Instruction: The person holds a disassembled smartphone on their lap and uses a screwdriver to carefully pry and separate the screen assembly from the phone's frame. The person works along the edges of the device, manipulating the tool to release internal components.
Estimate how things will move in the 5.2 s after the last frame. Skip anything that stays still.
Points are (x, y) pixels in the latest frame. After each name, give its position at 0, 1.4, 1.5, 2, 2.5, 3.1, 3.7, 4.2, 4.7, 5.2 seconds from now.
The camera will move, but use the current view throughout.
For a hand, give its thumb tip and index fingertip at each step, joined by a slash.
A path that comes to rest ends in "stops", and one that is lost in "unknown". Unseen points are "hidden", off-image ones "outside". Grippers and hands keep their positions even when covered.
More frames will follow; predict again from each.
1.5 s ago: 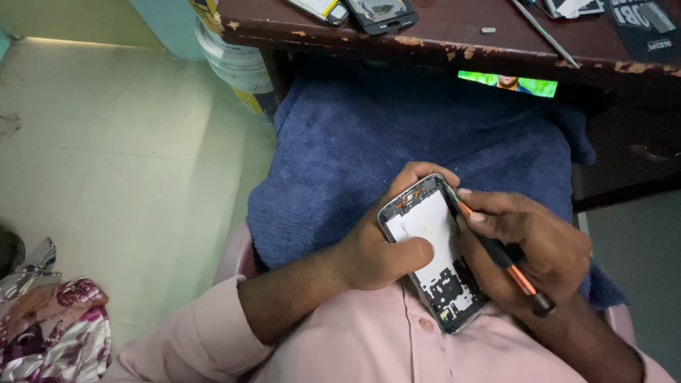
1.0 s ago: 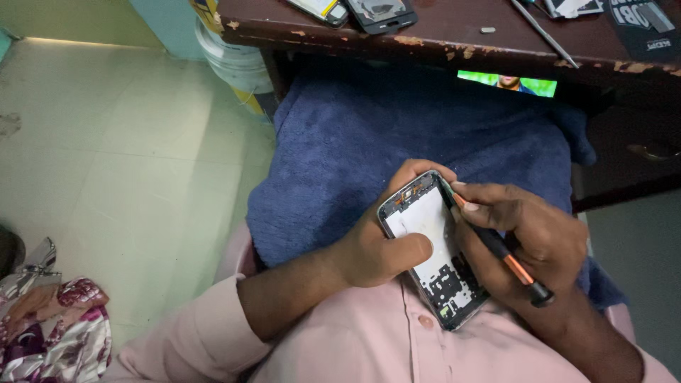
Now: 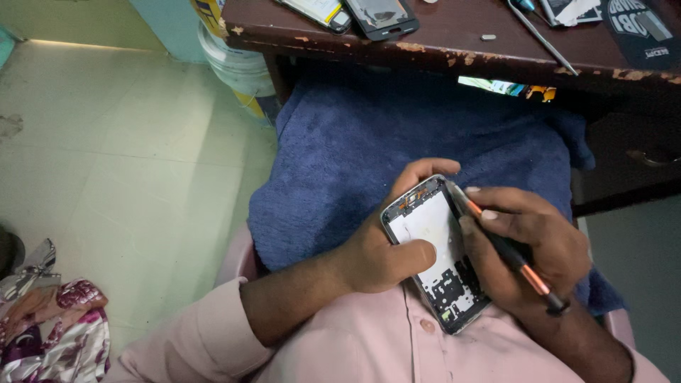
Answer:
black and copper screwdriver: (510, 251) (481, 237) (495, 237) (540, 221) (518, 234) (530, 225) (508, 239) (524, 243) (519, 240) (513, 246)
left hand: (422, 253)/(450, 169) (427, 253)/(449, 155) (427, 254)/(449, 156) (415, 243)/(422, 164) (421, 245)/(430, 169) (422, 250)/(430, 180) (420, 249)/(428, 180) (424, 248)/(433, 180) stops
right hand: (466, 212)/(490, 215) (454, 193)/(460, 185) (464, 199)/(469, 198) (505, 190)/(491, 194) (472, 212)/(493, 204) (483, 213)/(496, 205) (464, 213)/(487, 213) (482, 220)/(513, 215) (473, 211)/(496, 211) (471, 213)/(500, 216)

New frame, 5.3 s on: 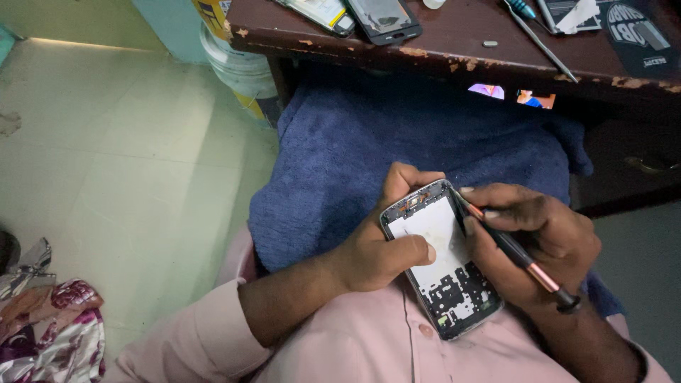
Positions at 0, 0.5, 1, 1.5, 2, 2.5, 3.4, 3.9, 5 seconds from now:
black and copper screwdriver: (512, 249) (510, 246) (509, 246) (516, 253) (514, 248) (510, 248) (512, 248) (519, 250) (527, 244)
right hand: (468, 215)/(496, 220) (469, 218)/(495, 214) (467, 214)/(492, 217) (471, 220)/(501, 218) (469, 216)/(497, 219) (469, 217)/(500, 220) (471, 219)/(494, 219) (474, 221)/(500, 219) (487, 227)/(508, 219)

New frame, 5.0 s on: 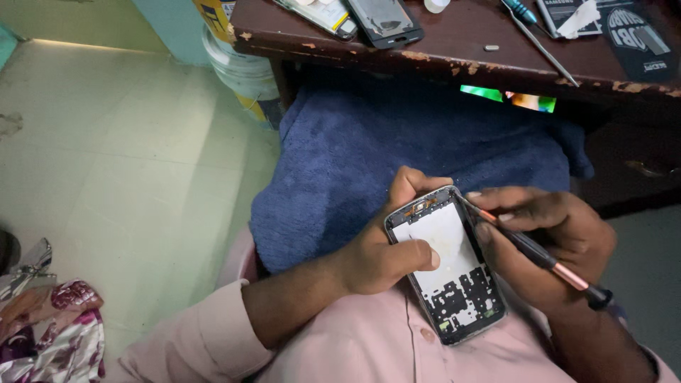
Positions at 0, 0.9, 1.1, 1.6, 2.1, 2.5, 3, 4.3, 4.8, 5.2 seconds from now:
black and copper screwdriver: (530, 249) (527, 249) (524, 249) (526, 248) (518, 243) (528, 234) (528, 245) (527, 244) (520, 211) (480, 225)
right hand: (489, 231)/(511, 224) (483, 222)/(508, 218) (477, 226)/(500, 219) (480, 222)/(506, 218) (473, 218)/(494, 218) (484, 217)/(503, 206) (480, 218)/(502, 220) (487, 213)/(505, 208) (468, 199)/(467, 189) (465, 207)/(472, 187)

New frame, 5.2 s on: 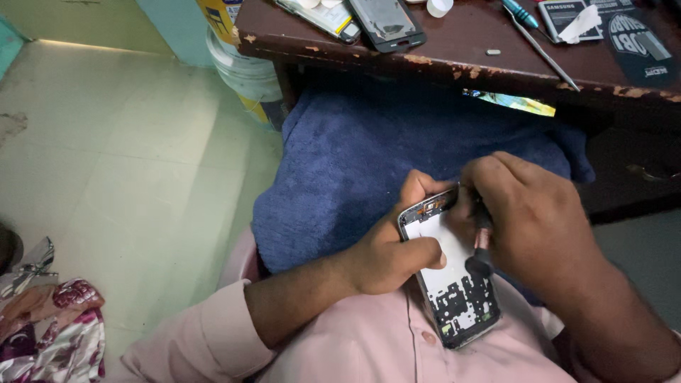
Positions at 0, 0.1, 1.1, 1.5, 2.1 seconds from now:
black and copper screwdriver: (481, 226) (484, 224) (496, 260) (485, 264) (479, 263)
right hand: (466, 208)/(473, 187) (465, 205)/(473, 184) (462, 220)/(460, 197) (464, 222)/(463, 195) (467, 233)/(465, 197)

